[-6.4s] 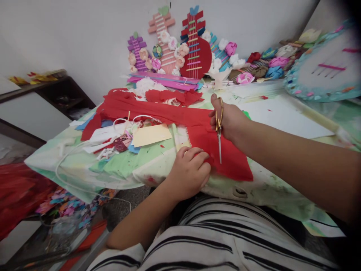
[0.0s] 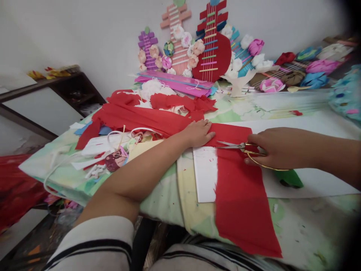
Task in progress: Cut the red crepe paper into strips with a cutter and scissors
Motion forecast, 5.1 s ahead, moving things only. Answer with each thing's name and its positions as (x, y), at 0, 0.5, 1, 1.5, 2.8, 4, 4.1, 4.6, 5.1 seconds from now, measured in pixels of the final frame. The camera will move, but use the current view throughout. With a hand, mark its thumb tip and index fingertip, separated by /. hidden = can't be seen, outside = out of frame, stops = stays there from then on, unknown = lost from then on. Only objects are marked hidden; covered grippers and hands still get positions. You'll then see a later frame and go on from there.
gold-handled scissors: (244, 148) (237, 151) (233, 149) (233, 147) (237, 149) (227, 147) stops
right hand: (245, 159)/(260, 154) (238, 161)/(250, 156) (237, 159)/(246, 153) (238, 154)/(247, 150) (239, 162)/(253, 154) (229, 159)/(241, 150) (228, 159)/(240, 149) (227, 158)/(236, 149) (229, 158)/(237, 148)

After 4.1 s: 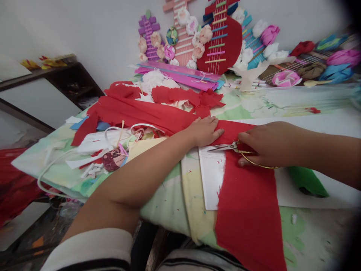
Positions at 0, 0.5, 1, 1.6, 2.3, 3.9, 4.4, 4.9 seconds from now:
gold-handled scissors: (236, 147) (233, 146) (233, 145) (232, 148) (225, 148) hidden (288, 140) (259, 153)
large red crepe paper sheet: (225, 132) (225, 132) (225, 132) (225, 132) (225, 132) (225, 132) (225, 132) (215, 135)
small red crepe paper piece: hidden hidden hidden hidden hidden (213, 103) (168, 163) (156, 151)
right hand: (239, 160)/(251, 150) (237, 159)/(246, 149) (239, 159)/(248, 148) (233, 164)/(247, 152) (225, 162)/(239, 152) unknown

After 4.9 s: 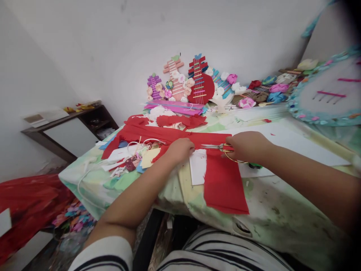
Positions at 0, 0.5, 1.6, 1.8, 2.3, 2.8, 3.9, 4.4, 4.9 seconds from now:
gold-handled scissors: (223, 148) (223, 148) (215, 147) (215, 148) (214, 147) (212, 148) (232, 137) (239, 136) (221, 136)
left hand: (191, 151)/(191, 154) (196, 151)/(194, 147) (196, 150)/(194, 147) (196, 150)/(194, 147) (195, 149)/(193, 148) (194, 147)/(192, 149) (189, 141)/(190, 143) (189, 148)/(187, 150) (191, 148)/(189, 145)
right hand: (225, 154)/(235, 151) (222, 154)/(233, 152) (218, 151)/(226, 150) (216, 154)/(226, 151) (215, 155)/(225, 150) (212, 156)/(222, 150) (225, 144)/(241, 143) (232, 145)/(249, 145) (214, 142)/(228, 144)

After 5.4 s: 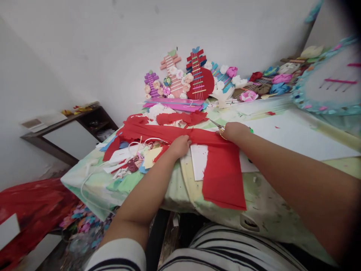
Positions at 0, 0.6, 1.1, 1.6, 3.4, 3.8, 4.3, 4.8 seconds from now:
gold-handled scissors: (221, 129) (232, 129) (224, 105) (237, 121) (237, 117) (244, 105) (222, 128) (224, 121)
large red crepe paper sheet: (193, 136) (194, 137) (196, 136) (198, 134) (201, 136) (200, 134) (193, 137) (191, 136)
left hand: (192, 144)/(190, 140) (192, 139)/(190, 137) (200, 145)/(200, 145) (202, 145)/(200, 141) (198, 139)/(201, 137) (199, 144)/(195, 145) (221, 195)/(218, 186) (212, 168)/(209, 171)
right hand: (215, 131)/(226, 131) (229, 133)/(236, 132) (218, 106)/(217, 112) (225, 120)/(223, 127) (225, 114)/(225, 121) (230, 111)/(235, 116) (218, 137)/(225, 132) (222, 130)/(226, 126)

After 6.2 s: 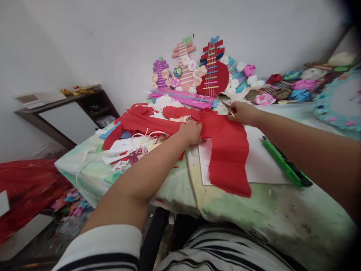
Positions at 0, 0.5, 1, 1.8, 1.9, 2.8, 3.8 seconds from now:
gold-handled scissors: (230, 110) (255, 128) (276, 140) (275, 149) (272, 149) (301, 135) hidden
green box cutter: (285, 162) (285, 162) (285, 162) (285, 162) (285, 162) (285, 162) (267, 108)
left hand: (205, 139)/(200, 127) (195, 131)/(195, 121) (237, 196)/(228, 170) (223, 113)/(222, 115) (222, 113)/(221, 115) (230, 162)/(225, 164) (253, 190)/(242, 170)
right hand: (228, 118)/(231, 115) (245, 132)/(258, 133) (262, 142)/(276, 146) (275, 159)/(284, 150) (273, 159)/(281, 149) (289, 140)/(305, 143) (258, 114)/(241, 121)

